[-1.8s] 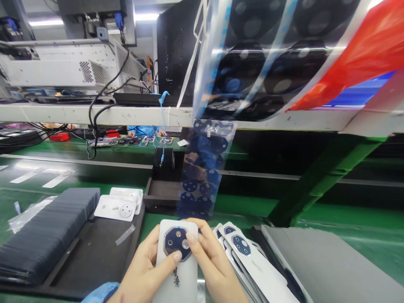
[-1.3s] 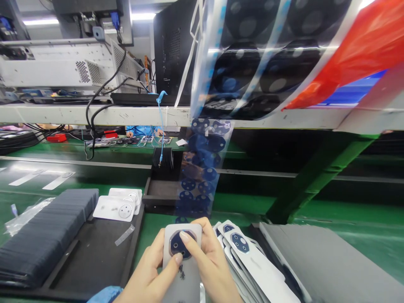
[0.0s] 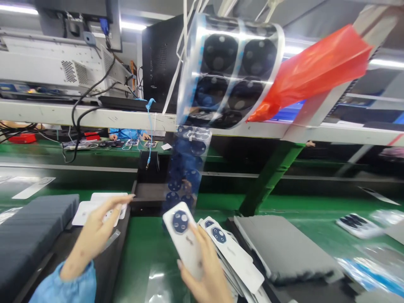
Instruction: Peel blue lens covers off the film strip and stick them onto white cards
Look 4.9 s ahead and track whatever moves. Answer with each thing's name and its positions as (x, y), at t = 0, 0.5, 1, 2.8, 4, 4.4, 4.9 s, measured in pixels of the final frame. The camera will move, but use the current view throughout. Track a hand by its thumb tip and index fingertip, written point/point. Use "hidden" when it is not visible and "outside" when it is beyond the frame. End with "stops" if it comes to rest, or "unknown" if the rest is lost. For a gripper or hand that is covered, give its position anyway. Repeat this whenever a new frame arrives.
white card with blue lens cover: (185, 240) (205, 244) (222, 248) (224, 243) stops
white card: (92, 213) (103, 218) (100, 215) (147, 241) (138, 213) (172, 246) (171, 244)
blue lens cover: hidden hidden hidden (161, 215) (166, 243) (171, 229) (171, 230)
clear film strip of blue lens covers: (186, 173) (186, 173) (186, 173) (176, 180) (189, 174) stops
left hand: (122, 204)/(129, 199) (98, 229)/(101, 209) (102, 215)/(97, 213) (157, 217)/(160, 231) (141, 208)/(142, 205) (166, 231)/(152, 206) (168, 235)/(156, 209)

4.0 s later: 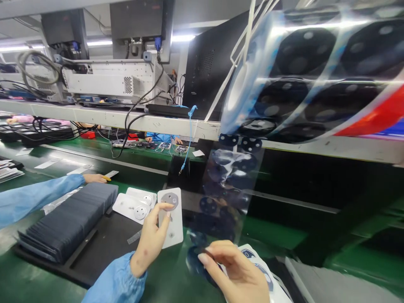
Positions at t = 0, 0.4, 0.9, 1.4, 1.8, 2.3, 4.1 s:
white card: (170, 217) (206, 268) (207, 266) (207, 267) (206, 269) (206, 268) (199, 261)
blue lens cover: (198, 259) (203, 245) (203, 246) (203, 246) (204, 246) (203, 244) (206, 270)
left hand: (171, 212)/(172, 209) (199, 247)/(183, 213) (200, 252)/(187, 217) (201, 255)/(188, 219) (197, 255)/(188, 221) (198, 255)/(187, 221) (189, 246)/(193, 224)
right hand: (201, 254)/(207, 259) (206, 245)/(212, 246) (208, 247)/(213, 249) (209, 249)/(214, 250) (211, 249)/(215, 252) (209, 246)/(214, 250) (216, 264)/(222, 272)

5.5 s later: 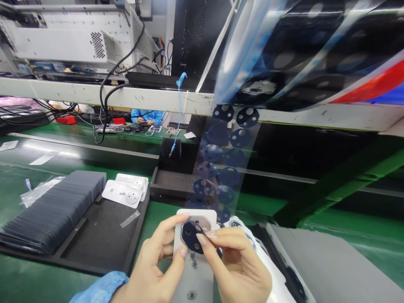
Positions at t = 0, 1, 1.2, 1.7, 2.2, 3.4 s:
blue lens cover: (193, 236) (194, 235) (194, 234) (191, 232) (199, 239) (198, 248)
left hand: (187, 242)/(188, 217) (185, 243)/(188, 216) (187, 243)/(189, 216) (190, 237)/(183, 214) (199, 244)/(194, 235) (199, 234)/(187, 245)
right hand: (201, 237)/(209, 244) (200, 237)/(207, 243) (199, 236)/(206, 243) (199, 235)/(199, 240) (195, 230)/(206, 215) (180, 272)/(210, 233)

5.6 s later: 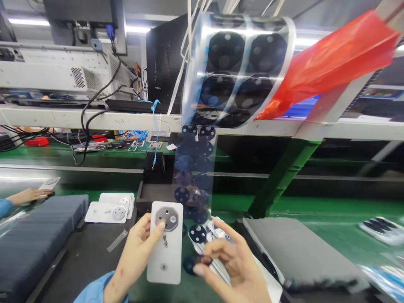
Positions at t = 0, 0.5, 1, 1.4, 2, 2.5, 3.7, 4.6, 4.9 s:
white card: (165, 242) (175, 246) (181, 242) (179, 242) (177, 241) (173, 240) (174, 231) (173, 231) (173, 234)
left hand: (167, 220)/(165, 222) (164, 227)/(169, 221) (171, 233)/(177, 223) (170, 234)/(175, 223) (171, 235)/(178, 224) (170, 238)/(179, 225) (170, 234)/(176, 230) (164, 228)/(170, 227) (164, 229)/(170, 227)

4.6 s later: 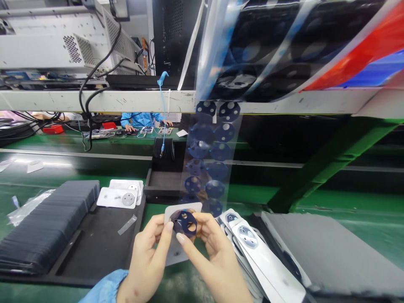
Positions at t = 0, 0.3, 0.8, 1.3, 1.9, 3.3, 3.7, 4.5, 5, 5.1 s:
white card: (180, 234) (179, 237) (167, 227) (186, 252) (190, 257) (186, 250) (204, 241) (251, 249) (271, 265) (271, 265)
white card: (117, 198) (117, 198) (117, 198) (117, 198) (117, 198) (117, 198) (117, 198) (118, 199) (154, 251) (152, 255)
blue lens cover: (185, 224) (184, 224) (164, 213) (182, 232) (183, 233) (181, 219) (199, 227) (248, 239) stops
clear film strip of blue lens covers: (208, 162) (208, 162) (208, 162) (208, 162) (208, 162) (208, 162) (208, 162) (208, 162) (208, 162) (208, 176)
left hand: (171, 223)/(178, 221) (171, 224)/(178, 222) (157, 218)/(158, 219) (185, 233)/(174, 239) (195, 243)/(180, 239) (184, 233)/(173, 217) (182, 230)/(191, 225) (125, 196)/(123, 193) (176, 217)/(181, 219) (177, 224)/(187, 216)
right hand: (180, 231)/(185, 222) (181, 232)/(183, 221) (188, 231)/(205, 200) (177, 232)/(177, 224) (193, 219)/(184, 232) (190, 222)/(189, 204) (200, 248)/(210, 216) (242, 242)/(254, 219) (196, 235)/(193, 211) (194, 228)/(187, 210)

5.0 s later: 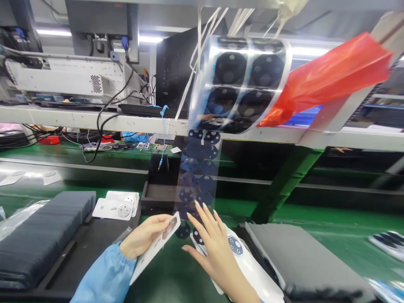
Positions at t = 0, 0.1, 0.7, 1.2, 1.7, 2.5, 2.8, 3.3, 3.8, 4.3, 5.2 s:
white card: (155, 247) (154, 249) (158, 247) (182, 243) (193, 251) (191, 252) (190, 252) (187, 252) (191, 251) (187, 246) (192, 250)
blue lens cover: (183, 229) (184, 230) (183, 230) (191, 239) (188, 237) (188, 239) (187, 237) (184, 236) (190, 237) (186, 235) (185, 237)
clear film strip of blue lens covers: (198, 183) (199, 182) (199, 177) stops
left hand: (174, 218)/(177, 222) (175, 223)/(183, 219) (169, 220)/(177, 209) (175, 220)/(165, 215) (184, 233)/(175, 226) (184, 235)/(176, 228) (183, 236)/(175, 230) (187, 235)/(173, 229) (188, 238)/(178, 233) stops
right hand: (189, 238)/(187, 214) (188, 231)/(183, 214) (191, 230)/(182, 236) (197, 230)/(204, 236) (192, 230)/(200, 236) (192, 233)/(199, 238) (192, 233)/(199, 239) (191, 235)/(194, 240) (190, 235)/(199, 237) (191, 238)/(198, 233) (192, 223)/(192, 236)

